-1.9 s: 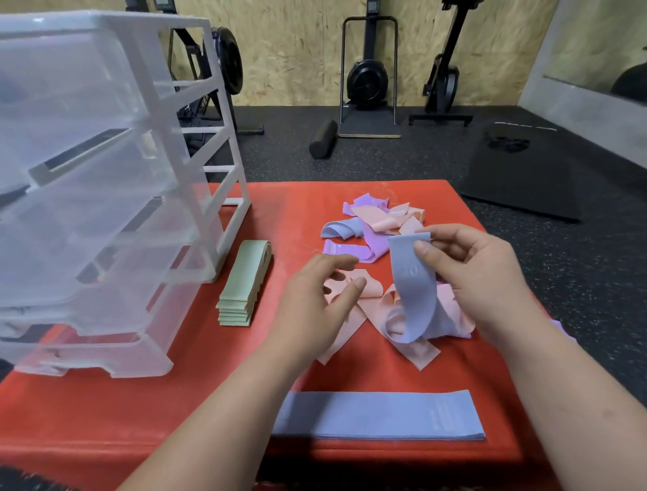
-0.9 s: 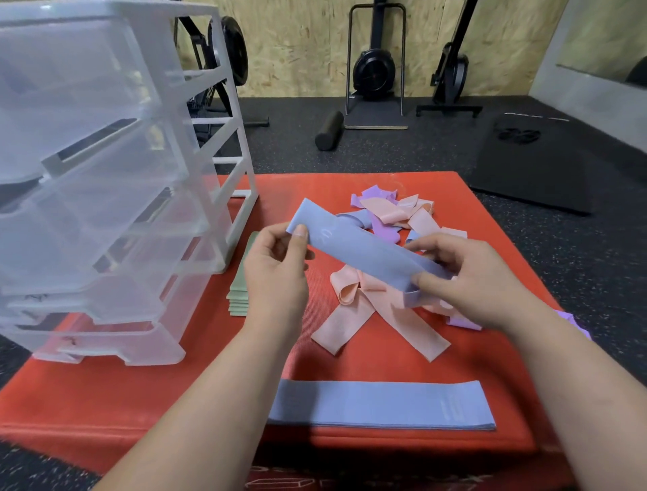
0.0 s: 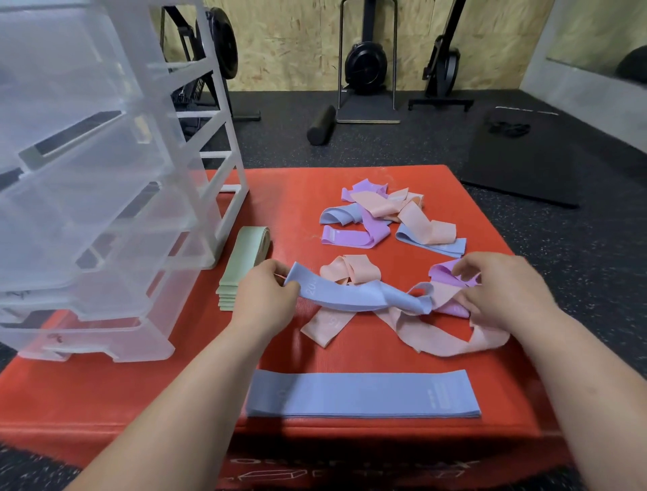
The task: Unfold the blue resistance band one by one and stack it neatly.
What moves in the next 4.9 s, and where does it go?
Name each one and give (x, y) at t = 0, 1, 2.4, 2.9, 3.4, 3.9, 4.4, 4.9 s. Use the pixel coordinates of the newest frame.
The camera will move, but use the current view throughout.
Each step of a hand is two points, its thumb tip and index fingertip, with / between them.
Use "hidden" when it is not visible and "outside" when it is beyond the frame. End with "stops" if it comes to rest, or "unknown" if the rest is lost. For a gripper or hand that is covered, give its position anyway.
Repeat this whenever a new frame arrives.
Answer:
blue resistance band: (359, 295) (365, 288) (371, 295) (379, 285) (374, 351) (362, 393) stops
left hand: (289, 287)/(293, 282) (285, 288)/(288, 282) (285, 295)/(289, 287) (287, 287)/(291, 285) (265, 347)/(265, 344) (248, 383)/(253, 353) (275, 393)/(271, 334) (284, 417)/(292, 353)
right hand: (469, 298)/(454, 277) (429, 267)/(429, 271) (446, 307)/(434, 286) (466, 281)/(463, 259) (475, 345)/(475, 321) (462, 380)/(462, 352) (453, 405)/(446, 356) (462, 428)/(440, 371)

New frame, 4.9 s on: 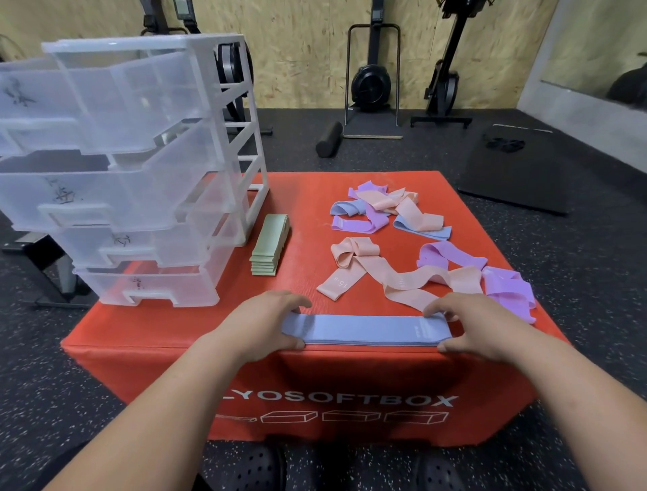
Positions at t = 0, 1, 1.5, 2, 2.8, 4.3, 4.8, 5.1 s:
blue resistance band: (424, 232) (424, 232) (413, 229) (418, 243) (374, 249) (384, 249) (370, 283) (367, 311)
left hand: (306, 341)/(311, 298) (352, 272)/(349, 250) (349, 265)/(349, 248) (349, 249)/(350, 239) (358, 230)/(361, 235) (316, 252)/(323, 249) (292, 266)/(294, 257) (288, 294)/(293, 281)
right hand: (439, 352)/(424, 314) (429, 243)/(442, 233) (425, 233)/(428, 231) (420, 228)/(424, 221) (379, 234)/(373, 218) (452, 239)/(451, 234) (452, 276)/(439, 259) (450, 300)/(439, 295)

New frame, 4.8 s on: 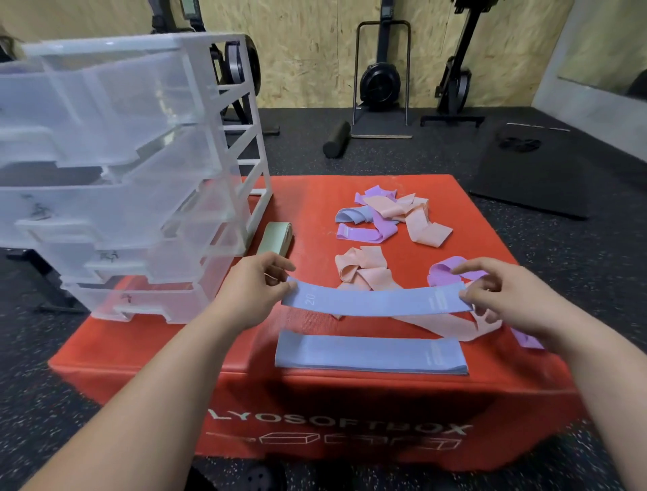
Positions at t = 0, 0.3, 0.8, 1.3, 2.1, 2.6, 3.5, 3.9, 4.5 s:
blue resistance band: (376, 302) (373, 334) (369, 349) stops
blue resistance band: (354, 215) (354, 215) (354, 215) (354, 215) (354, 215) (354, 215) (354, 212) (397, 181) (417, 298)
left hand: (291, 283)/(293, 273) (286, 314)/(292, 300) (281, 328)/(292, 309) (306, 360)/(311, 315) (297, 367)/(309, 320) (329, 319)/(324, 276) (342, 281)/(333, 254) (339, 270)/(335, 247) (350, 292)/(347, 269)
right hand: (468, 298)/(453, 278) (465, 325)/(453, 320) (462, 347)/(453, 342) (453, 378)/(438, 330) (447, 382)/(426, 331) (398, 307)/(399, 278) (356, 226)/(360, 220) (396, 171)/(398, 164) (429, 272)/(415, 258)

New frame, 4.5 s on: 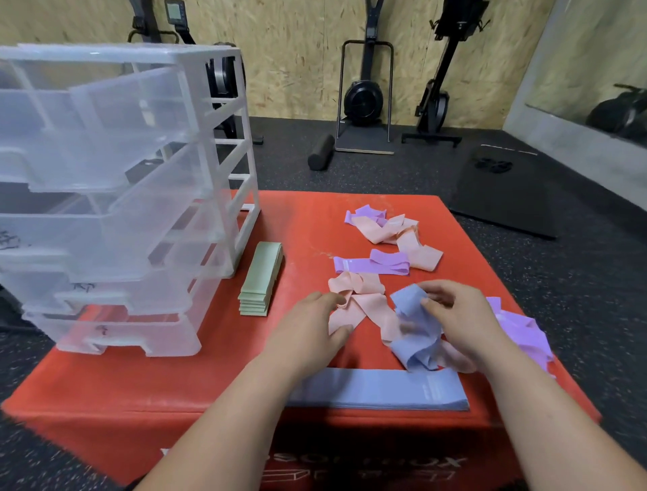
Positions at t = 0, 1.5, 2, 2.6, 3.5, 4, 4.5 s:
blue resistance band: (417, 329) (398, 320) (397, 315) (401, 273) (402, 305) (380, 368) (372, 399)
left hand: (349, 324)/(345, 297) (370, 303)/(368, 292) (365, 276)/(362, 279) (361, 306)/(356, 303) (309, 310)/(311, 300) (276, 341)/(285, 329) (267, 365)/(280, 350)
right hand: (428, 302)/(415, 288) (395, 292)/(396, 307) (380, 279)/(377, 279) (442, 243)/(438, 241) (478, 296)/(477, 296) (463, 354)/(468, 356) (453, 380)/(453, 364)

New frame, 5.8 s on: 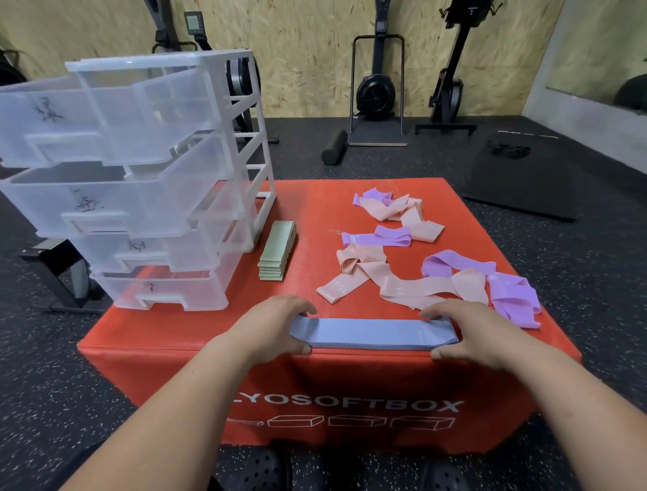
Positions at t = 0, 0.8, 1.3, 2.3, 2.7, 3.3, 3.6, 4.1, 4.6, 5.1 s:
blue resistance band: (372, 332) (384, 332) (388, 332) hidden hidden hidden hidden hidden hidden hidden
stack of blue resistance bands: (372, 335) (384, 335) (388, 335) (370, 330) (362, 320) (312, 321) (309, 326) (319, 329) (319, 329) (314, 329)
left hand: (312, 346)/(316, 305) (339, 349)/(339, 316) (336, 347)/(338, 326) (399, 291)/(384, 293) (357, 297)/(354, 290) (270, 308)/(269, 307) (271, 316)/(260, 304) (306, 347)/(313, 308) (305, 342)/(299, 316) (301, 342)/(296, 316)
right hand: (434, 358)/(422, 316) (440, 329)/(451, 324) (448, 342)/(463, 345) (390, 314)/(398, 269) (365, 352)/(369, 278) (331, 340)/(329, 287) (327, 341)/(325, 299) (328, 345)/(324, 307) (329, 319)/(333, 301) (327, 332)/(342, 328)

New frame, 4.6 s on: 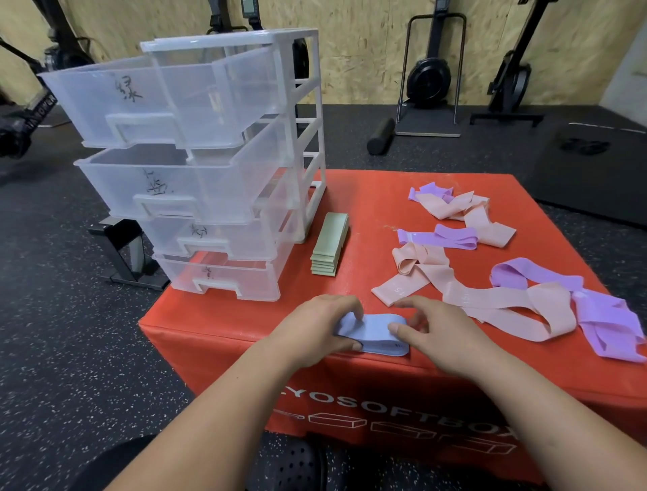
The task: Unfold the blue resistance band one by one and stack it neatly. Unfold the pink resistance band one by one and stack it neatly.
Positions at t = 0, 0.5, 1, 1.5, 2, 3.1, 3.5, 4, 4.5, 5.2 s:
stack of blue resistance bands: (376, 334) (371, 333) (382, 287) (372, 242) (373, 237) (370, 242) stops
pink resistance band: (512, 309) (512, 309) (512, 309) (512, 309) (512, 309) (512, 309) (512, 309) (512, 309) (502, 309) (481, 301)
left hand: (362, 346)/(357, 318) (357, 346)/(354, 318) (375, 288)/(368, 252) (364, 244)/(353, 219) (369, 249)/(369, 230) (395, 289)/(404, 261) (412, 333)/(409, 302) (443, 346)/(442, 306) (447, 300)/(447, 299) (412, 270)/(407, 265)
right hand: (391, 326)/(394, 305) (387, 339)/(403, 336) (399, 278)/(388, 244) (384, 222)/(381, 207) (377, 227)/(374, 214) (470, 283)/(464, 268) (469, 339)/(475, 311) (451, 349)/(451, 316) (488, 336)/(482, 315) (549, 333)/(563, 327)

